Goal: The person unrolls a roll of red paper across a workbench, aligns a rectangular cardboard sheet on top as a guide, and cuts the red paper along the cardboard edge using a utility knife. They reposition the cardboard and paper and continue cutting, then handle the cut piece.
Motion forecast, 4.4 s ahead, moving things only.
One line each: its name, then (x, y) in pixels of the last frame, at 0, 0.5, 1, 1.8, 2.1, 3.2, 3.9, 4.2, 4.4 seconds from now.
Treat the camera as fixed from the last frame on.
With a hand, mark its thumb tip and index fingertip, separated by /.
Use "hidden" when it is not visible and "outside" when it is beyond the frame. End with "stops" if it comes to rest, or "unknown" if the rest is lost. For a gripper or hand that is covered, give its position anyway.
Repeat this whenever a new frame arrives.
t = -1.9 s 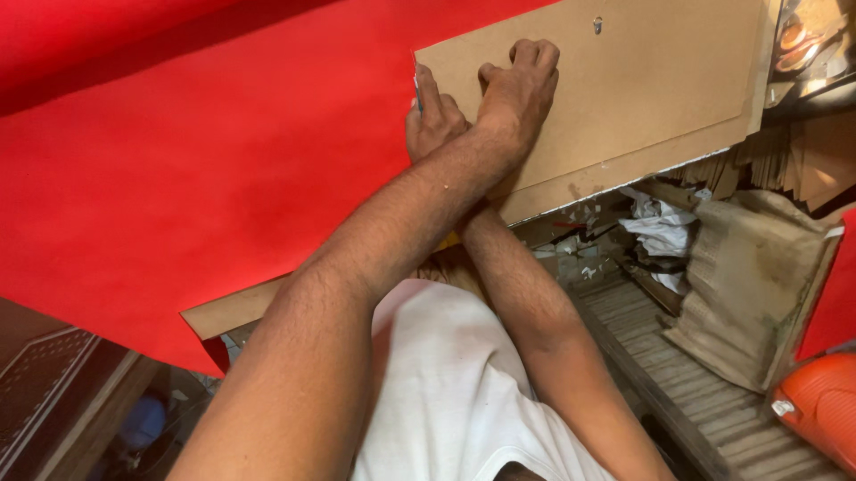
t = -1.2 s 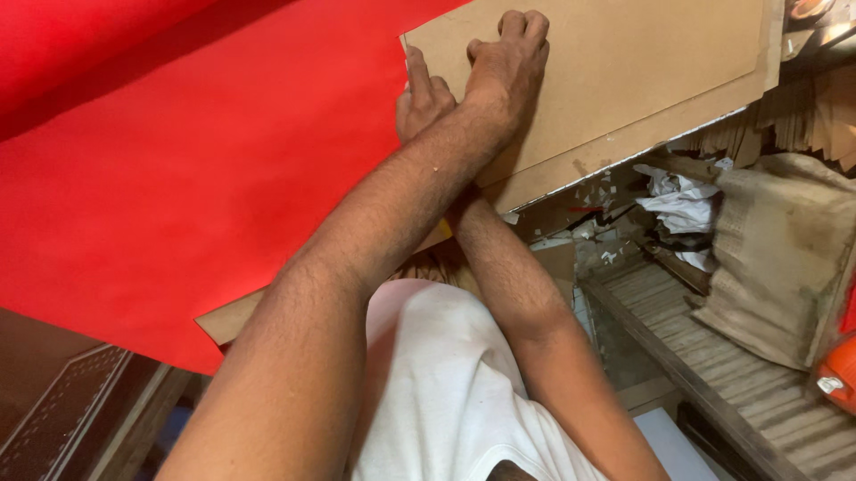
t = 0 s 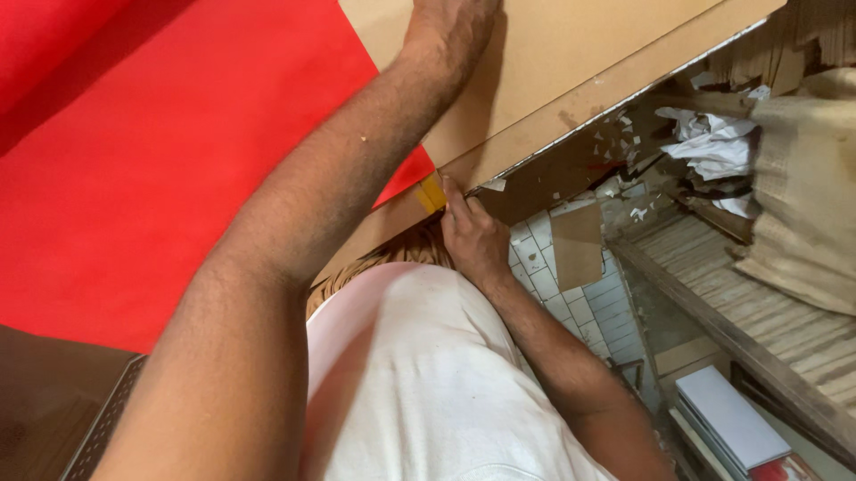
rectangular cardboard template: (542, 47) (542, 47) (542, 47) (542, 47) outside outside stops
teal and red utility knife: (445, 191) (501, 176) (293, 111) (301, 115) stops
right hand: (448, 208)/(446, 173) (477, 195)/(508, 143) (628, 58)/(691, 14) outside outside outside outside outside outside

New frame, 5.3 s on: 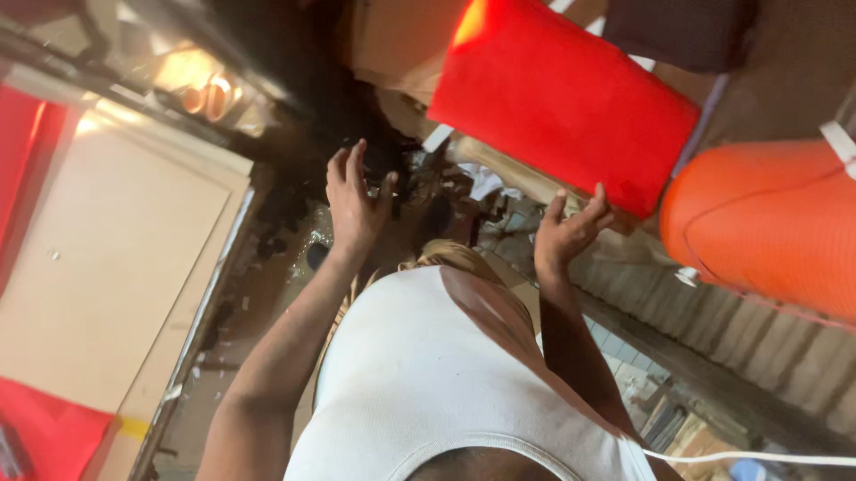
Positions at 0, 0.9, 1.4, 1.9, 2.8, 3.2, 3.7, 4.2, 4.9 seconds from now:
rectangular cardboard template: (100, 267) (34, 315) (67, 294) (53, 265) outside outside outside outside outside
teal and red utility knife: (11, 448) (11, 448) (11, 448) (33, 423) (104, 412) (140, 322) (152, 312) stops
left hand: (392, 175)/(359, 138) (100, 398)/(52, 398) (105, 399)/(48, 400) (37, 477)/outside outside outside outside outside outside
right hand: (562, 186)/(605, 176) (139, 258)/(143, 200) (122, 217)/(152, 177) (137, 243)/(180, 224) outside/(26, 473) (52, 402)/(38, 394) (81, 430)/(62, 428) (98, 429)/(81, 427) (76, 439)/(63, 434)

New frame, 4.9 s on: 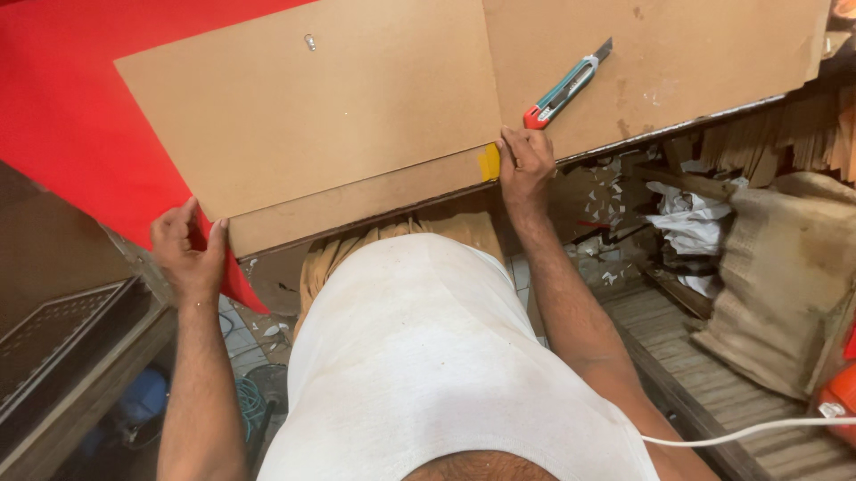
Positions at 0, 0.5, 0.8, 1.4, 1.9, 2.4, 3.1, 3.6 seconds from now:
left hand: (224, 223)/(192, 200) (213, 218)/(181, 198) (214, 218)/(181, 197) (217, 219)/(183, 198) (221, 221)/(183, 199) (219, 221)/(186, 198) (224, 222)/(194, 202) (184, 191)/(171, 191)
right hand: (498, 138)/(503, 123) (481, 135)/(483, 122) (481, 135)/(484, 121) (481, 136)/(485, 122) (484, 135)/(487, 123) (495, 131)/(499, 120) (499, 133)/(501, 127) (549, 77)/(591, 63)

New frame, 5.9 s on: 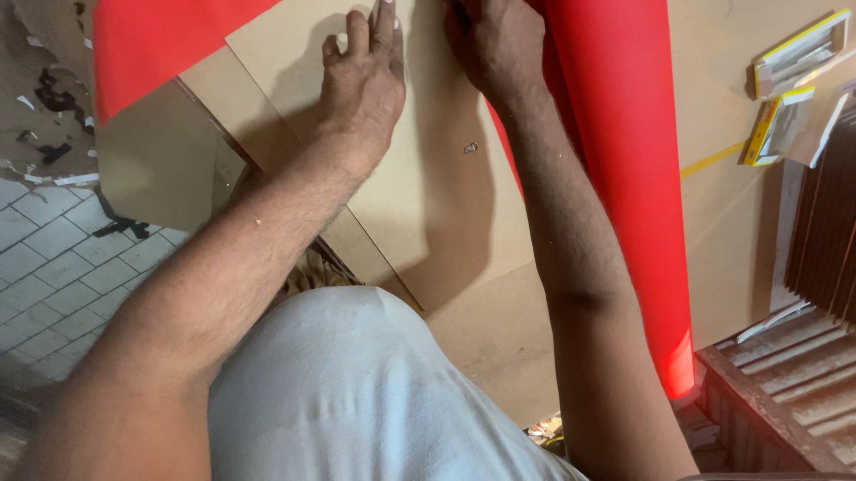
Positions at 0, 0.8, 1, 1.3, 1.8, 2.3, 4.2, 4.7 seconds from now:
teal and red utility knife: hidden (543, 262) (548, 274) (548, 275) (423, 291) outside (170, 97) (209, 98)
left hand: (365, 109)/(392, 14) (373, 139)/(368, 57) (374, 142)/(377, 43) (378, 150)/(402, 36) (359, 104)/(432, 85) (365, 61)/(427, 80) unknown
right hand: (455, 10)/outside (554, 279)/(557, 258) (559, 294)/(563, 272) (556, 298)/(563, 276) (421, 297)/(446, 283) outside (145, 91)/(202, 91) (196, 108)/(209, 102)

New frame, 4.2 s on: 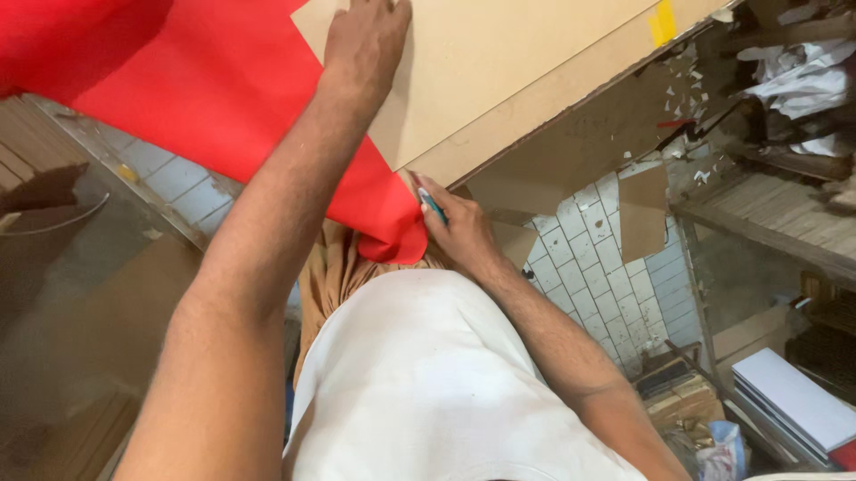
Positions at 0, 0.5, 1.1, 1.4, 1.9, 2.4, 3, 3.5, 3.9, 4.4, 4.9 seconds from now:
rectangular cardboard template: (475, 53) (475, 53) (475, 53) (475, 53) (475, 53) outside outside outside stops
teal and red utility knife: (429, 202) (429, 173) (415, 165) (435, 158) outside outside stops
right hand: (426, 206)/(425, 173) (436, 172)/(432, 162) (438, 167)/(418, 156) (457, 157)/(436, 148) outside outside outside outside outside outside outside

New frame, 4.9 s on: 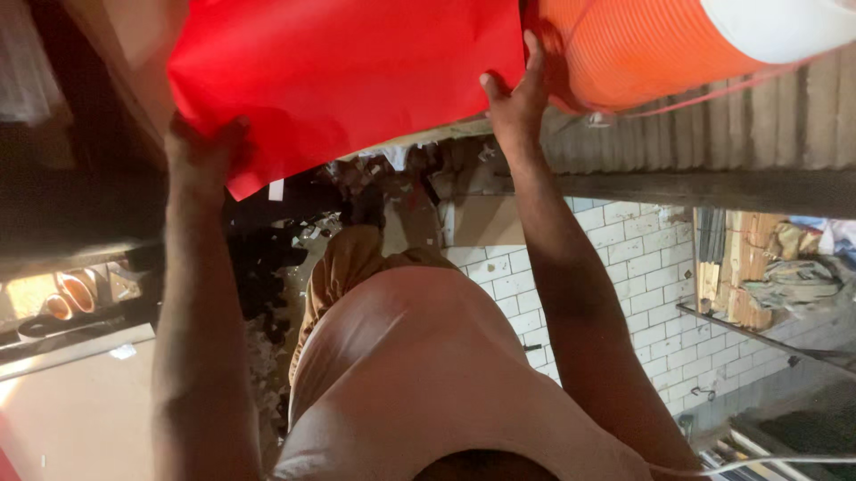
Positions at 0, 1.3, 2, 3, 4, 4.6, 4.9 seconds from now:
rectangular cardboard template: outside outside outside outside (316, 469) stops
teal and red utility knife: outside outside outside (117, 365) (180, 296) stops
cut red paper rectangle: (348, 73) (351, 56) stops
left hand: (244, 123)/(224, 102) (288, 309)/(249, 306) outside outside outside outside outside
right hand: (485, 71)/(532, 26) (397, 226)/(400, 199) (345, 412)/(329, 408) (117, 459)/(71, 462) outside (126, 475)/(133, 460) (165, 477)/(186, 462)

